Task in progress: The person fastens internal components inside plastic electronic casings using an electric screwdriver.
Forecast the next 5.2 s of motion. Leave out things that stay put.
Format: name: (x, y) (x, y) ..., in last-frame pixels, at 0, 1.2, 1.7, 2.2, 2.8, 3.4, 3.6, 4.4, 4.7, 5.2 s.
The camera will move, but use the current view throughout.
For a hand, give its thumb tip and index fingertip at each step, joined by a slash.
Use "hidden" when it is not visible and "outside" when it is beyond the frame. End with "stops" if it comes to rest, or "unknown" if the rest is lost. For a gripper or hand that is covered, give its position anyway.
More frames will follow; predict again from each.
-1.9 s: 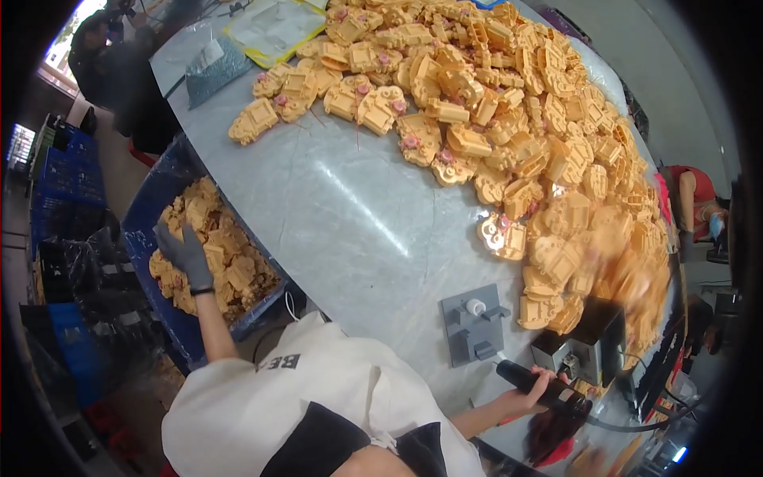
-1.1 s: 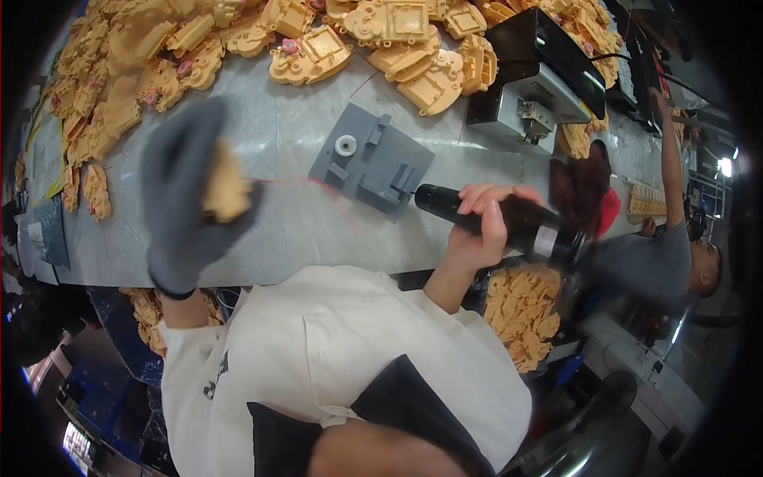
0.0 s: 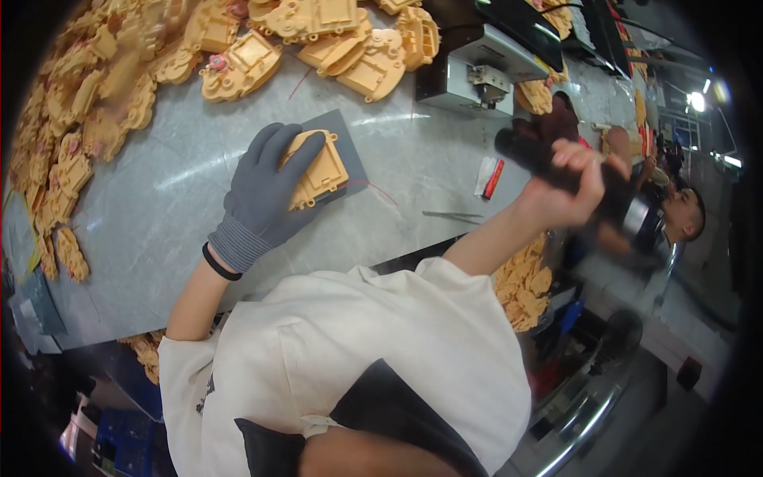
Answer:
black electric screwdriver: (578, 181) (469, 207) (446, 194) (559, 171) (480, 223) (354, 250) (346, 248) (584, 109) (501, 191) (370, 126)
left hand: (314, 195)/(322, 137) (328, 202)/(315, 131) (325, 203)/(314, 133) (322, 200)/(310, 134) (325, 198)/(313, 132) (329, 200)/(312, 133) (330, 198)/(313, 131) (329, 200)/(304, 128) (325, 196)/(296, 125) (329, 198)/(295, 127)
right hand: (588, 164)/(611, 147) (428, 194)/(486, 143) (410, 191)/(449, 134) (565, 149)/(593, 113) (471, 233)/(539, 173) (320, 244)/(342, 204) (313, 244)/(327, 208) (573, 86)/(593, 82) (496, 182)/(547, 128) (326, 122)/(348, 40)

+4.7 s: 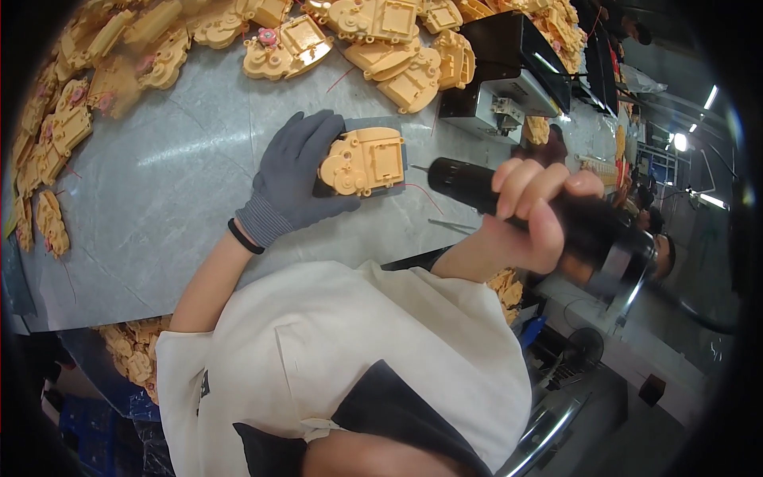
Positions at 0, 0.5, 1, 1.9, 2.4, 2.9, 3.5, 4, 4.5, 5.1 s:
black electric screwdriver: (542, 215) (486, 153) (472, 141) (466, 133) (559, 175) (582, 214) (579, 210) (578, 207) (596, 164) (593, 162)
yellow plastic casing: (362, 162) (361, 163) (362, 165) (356, 162) (140, 282) hidden hidden hidden hidden hidden
yellow plastic casing: (51, 223) (51, 223) (51, 223) (51, 223) (51, 223) (42, 207) (372, 154) (420, 156) (362, 172) (366, 154)
left hand: (350, 196)/(340, 122) (354, 199)/(340, 124) (357, 201)/(344, 126) (359, 193)/(342, 128) (147, 294)/(151, 280) (46, 218)/(29, 221) (357, 164)/(348, 127) (417, 188)/(410, 96) (351, 204)/(344, 139) (352, 187)/(347, 122)
right hand: (541, 207)/(580, 175) (440, 137)/(480, 78) (457, 136)/(492, 78) (400, 134)/(445, 72) (630, 234)/(670, 197) (628, 252)/(651, 210) (632, 265)/(642, 243) (634, 259)/(644, 239) (606, 138)/(620, 142) (597, 136)/(611, 139)

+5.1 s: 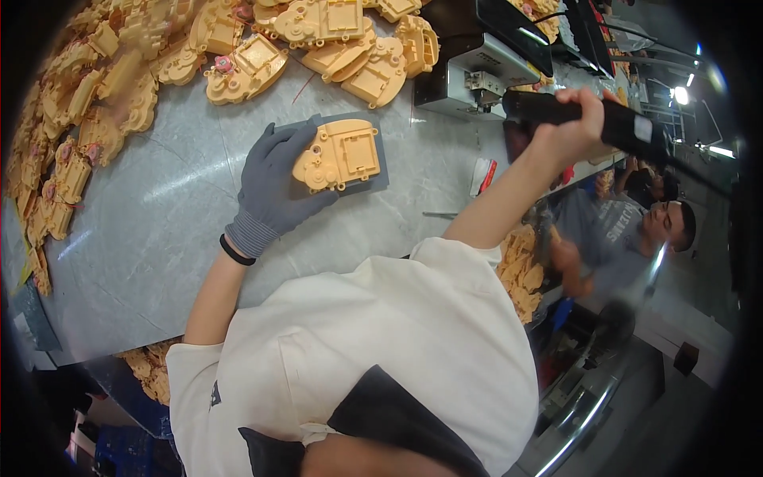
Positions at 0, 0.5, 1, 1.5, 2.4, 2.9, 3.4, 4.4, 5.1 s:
black electric screwdriver: (584, 120) (563, 163) (569, 96) (573, 101) (567, 107) (570, 101) (560, 120) (438, 193) (450, 194)
right hand: (582, 89)/(600, 91) (558, 138)/(587, 119) (555, 68)/(571, 66) (567, 77)/(585, 74) (562, 80)/(578, 79) (563, 71)/(577, 71) (553, 92)/(569, 88) (443, 201)/(474, 148) (454, 202)/(488, 153)

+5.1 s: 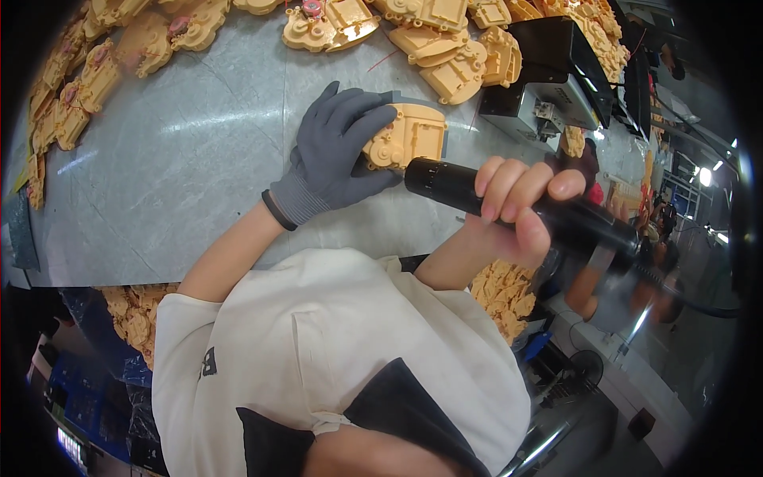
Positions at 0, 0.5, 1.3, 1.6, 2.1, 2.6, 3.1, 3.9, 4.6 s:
black electric screwdriver: (525, 210) (524, 212) (522, 207) (516, 201) (507, 212) (560, 226) (539, 236) (528, 218) (549, 129)
left hand: (383, 169)/(393, 110) (390, 175)/(395, 114) (387, 168)/(396, 114) (388, 171)/(395, 114) (389, 175)/(400, 114) (373, 176)/(384, 113) (383, 189)/(386, 145) (381, 181)/(378, 166) (387, 176)/(386, 111)
right hand: (525, 219)/(568, 185) (528, 223)/(572, 188) (508, 212)/(555, 176) (482, 203)/(531, 162) (438, 204)/(488, 155) (563, 208)/(580, 204) (551, 252)/(600, 213) (538, 234)/(579, 183) (521, 100)/(560, 56)

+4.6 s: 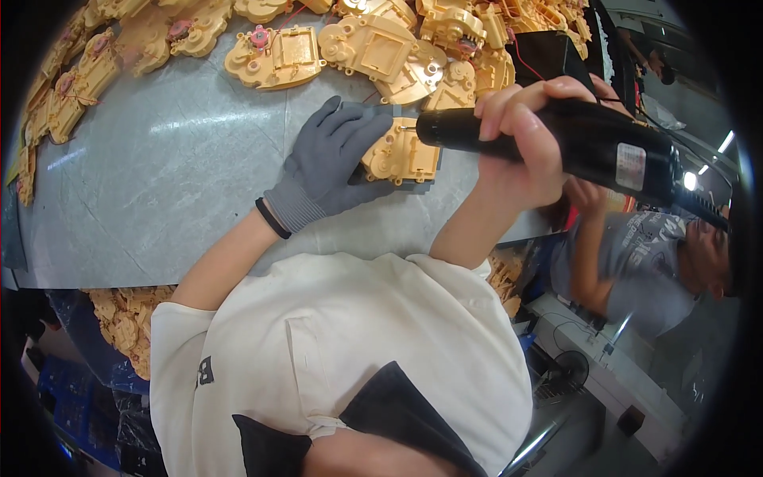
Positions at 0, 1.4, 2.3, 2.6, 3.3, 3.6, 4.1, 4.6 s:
black electric screwdriver: (548, 141) (628, 200) (558, 243) (532, 220) (553, 238) (551, 238) (551, 234) (545, 229)
left hand: (384, 180)/(388, 117) (380, 184)/(391, 131) (386, 189)/(400, 130) (387, 189)/(400, 131) (409, 199)/(397, 188) (406, 197)/(396, 189) (401, 194)/(417, 156) (390, 189)/(399, 138)
right hand: (525, 114)/(562, 75) (634, 181)/(652, 173) (518, 233)/(562, 209) (493, 208)/(530, 179) (550, 245)/(589, 212) (550, 247)/(588, 213) (539, 236)/(576, 205) (520, 221)/(559, 195)

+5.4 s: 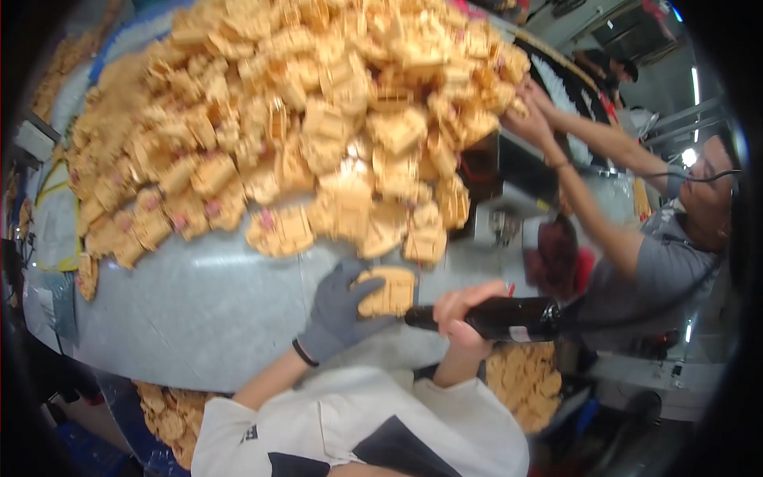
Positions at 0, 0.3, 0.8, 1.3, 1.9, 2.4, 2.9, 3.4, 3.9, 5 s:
black electric screwdriver: (486, 318) (523, 305) (508, 281) (502, 298) (494, 298) (494, 313) (508, 339) (576, 234) (554, 284) (466, 336)
yellow plastic casing: (385, 292) (361, 315) (156, 391) hidden hidden hidden hidden hidden hidden hidden
yellow plastic casing: (281, 230) (281, 230) (281, 230) (273, 230) (352, 312) (354, 310) (360, 304) (358, 301) (370, 293) (377, 305)
left hand: (380, 315)/(372, 280) (357, 310)/(344, 284) (153, 401)/(145, 391) (292, 252)/(270, 207) (338, 324)/(351, 289) (349, 313)/(333, 287) (363, 326)/(363, 270) (355, 324)/(346, 278) (362, 322)/(358, 274) (367, 334)/(369, 284)
right hand: (450, 322)/(472, 291) (538, 302)/(551, 277) (520, 276)/(531, 250) (516, 292)/(529, 262) (512, 290)/(522, 262) (513, 305)/(523, 278) (524, 331)/(538, 306) (568, 210)/(580, 207) (548, 265)/(563, 242) (451, 357)/(476, 326)

